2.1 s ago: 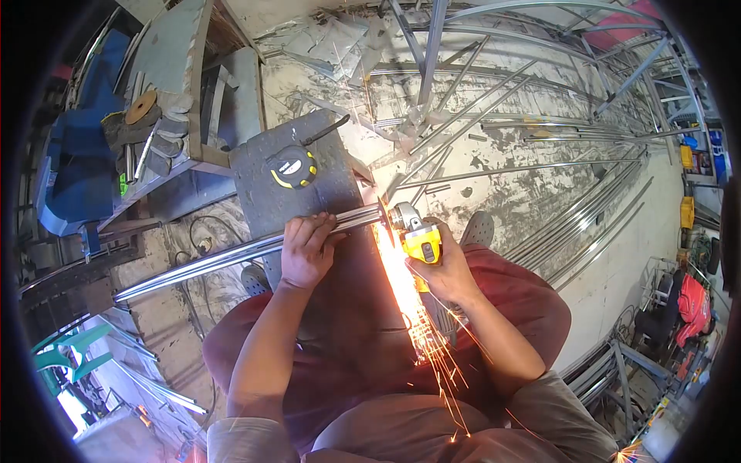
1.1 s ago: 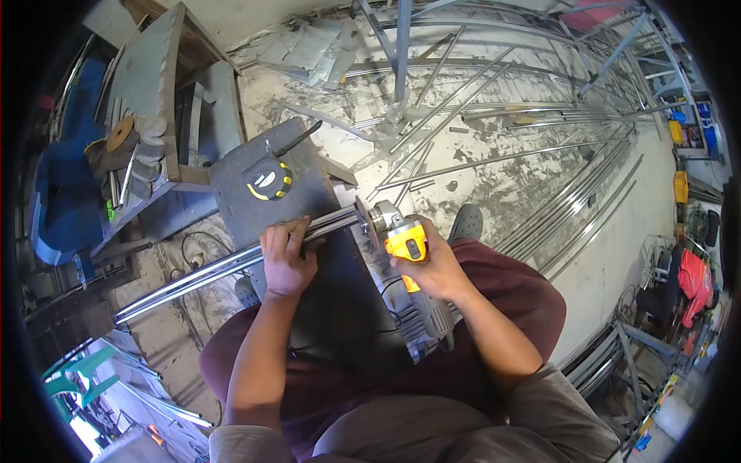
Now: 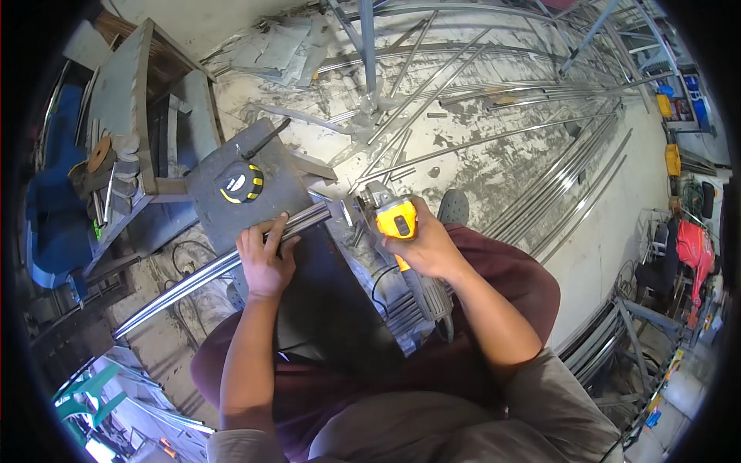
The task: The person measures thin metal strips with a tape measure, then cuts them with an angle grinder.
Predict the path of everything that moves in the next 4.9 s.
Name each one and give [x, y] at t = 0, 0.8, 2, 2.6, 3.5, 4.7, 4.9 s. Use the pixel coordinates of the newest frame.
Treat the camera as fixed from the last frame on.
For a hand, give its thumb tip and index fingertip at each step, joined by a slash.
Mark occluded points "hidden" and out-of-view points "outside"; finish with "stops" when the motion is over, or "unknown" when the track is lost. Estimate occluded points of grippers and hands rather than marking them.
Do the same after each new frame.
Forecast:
yellow angle grinder: [402, 237] [402, 268] [426, 228] [527, 220] [490, 231] [441, 249] [461, 242]
thin shiny metal tube: [222, 269] [225, 296] [218, 298] stops
thin shiny metal tube: [220, 260] [221, 300] hidden [204, 269] [247, 267] [241, 258] [242, 265]
left hand: [294, 240]/[281, 217] [327, 297]/[288, 265] unknown
right hand: [387, 241]/[401, 206] [394, 274]/[401, 214] [411, 223]/[428, 189] [507, 211]/[529, 192] [471, 227]/[497, 187] [440, 231]/[427, 213] [458, 221]/[436, 218]

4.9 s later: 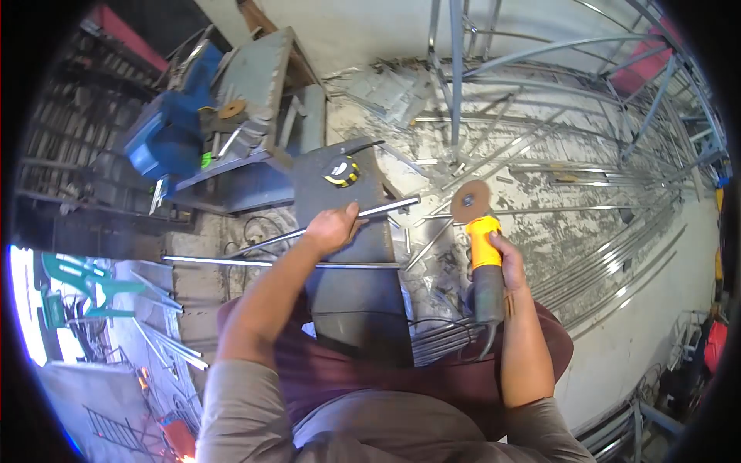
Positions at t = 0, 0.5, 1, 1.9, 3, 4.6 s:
yellow angle grinder: [485, 252] [379, 293] [341, 290] stops
black and yellow tape measure: [340, 172] [340, 172] [340, 172] [332, 180] [328, 371] [525, 366]
thin shiny metal tube: [318, 227] hidden [110, 361] [260, 369] [187, 349] [322, 357]
right hand: [488, 240]/[473, 238] [380, 317]/[377, 289] [354, 307]/[349, 277] [331, 201]/[318, 172] [322, 412]/[323, 360] [506, 371]/[511, 367]

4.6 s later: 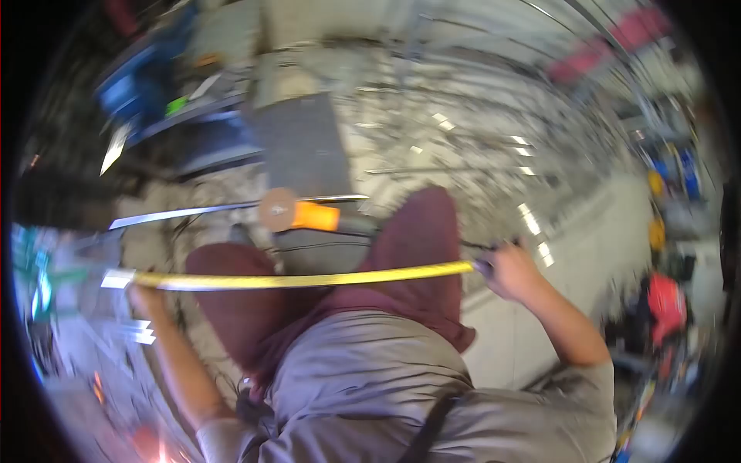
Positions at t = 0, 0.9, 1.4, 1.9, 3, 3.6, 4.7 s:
black and yellow tape measure: [491, 266] [493, 261] [487, 258] [501, 256] [537, 225] [490, 203] [442, 245]
thin shiny metal tube: [301, 286] [324, 278] [324, 271] [292, 270] [147, 274] [137, 276] [113, 280]
left hand: [138, 272]/[149, 266] [126, 242]/[130, 241] [128, 233]/[132, 233] [233, 272]/[222, 257] [132, 280]/[132, 276] [143, 267]/[149, 264] [139, 267]/[151, 274]
right hand: [478, 266]/[481, 265] [502, 266]/[505, 268] [501, 265]/[503, 266] [491, 252]/[499, 255] [519, 201]/[531, 181] [439, 171]/[446, 150] [373, 239]/[375, 225]

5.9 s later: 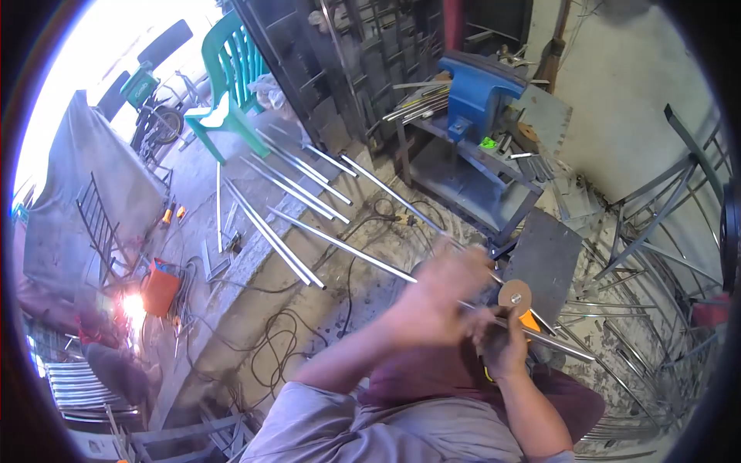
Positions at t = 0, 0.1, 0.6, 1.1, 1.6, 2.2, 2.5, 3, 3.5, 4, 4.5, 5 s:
yellow angle grinder: [528, 322] [528, 322] [528, 322] [528, 322] [528, 322] [527, 324] [598, 326] [617, 347] [590, 353] [578, 347] [575, 343] [574, 341]
thin shiny metal tube: [435, 226] [435, 226] [435, 226] [449, 252] [443, 256] [455, 243] [467, 241] [465, 244] [471, 251] [475, 253] stops
thin shiny metal tube: [411, 279] [445, 288] [487, 224] [491, 219] [488, 222] [489, 251] [519, 246] [527, 244] [530, 257] [537, 265] stops
left hand: [478, 309]/[477, 271] [437, 287]/[426, 264] [457, 247]/[455, 216] [458, 244]/[459, 217] [437, 234]/[451, 211] [448, 225]/[457, 202] [531, 284]/[542, 258] [547, 290]/[548, 275] [542, 289]/[548, 276] [544, 287]/[551, 273] stops
right hand: [520, 313]/[496, 321] [561, 314]/[533, 327] [617, 324]/[607, 324] [601, 313]/[594, 314] [579, 310]/[573, 314] [525, 336]/[536, 321] [592, 328]/[604, 311] [626, 346]/[617, 336] [610, 345]/[593, 339] [577, 335]/[583, 331] [573, 333]/[579, 328] [572, 333]/[578, 326]

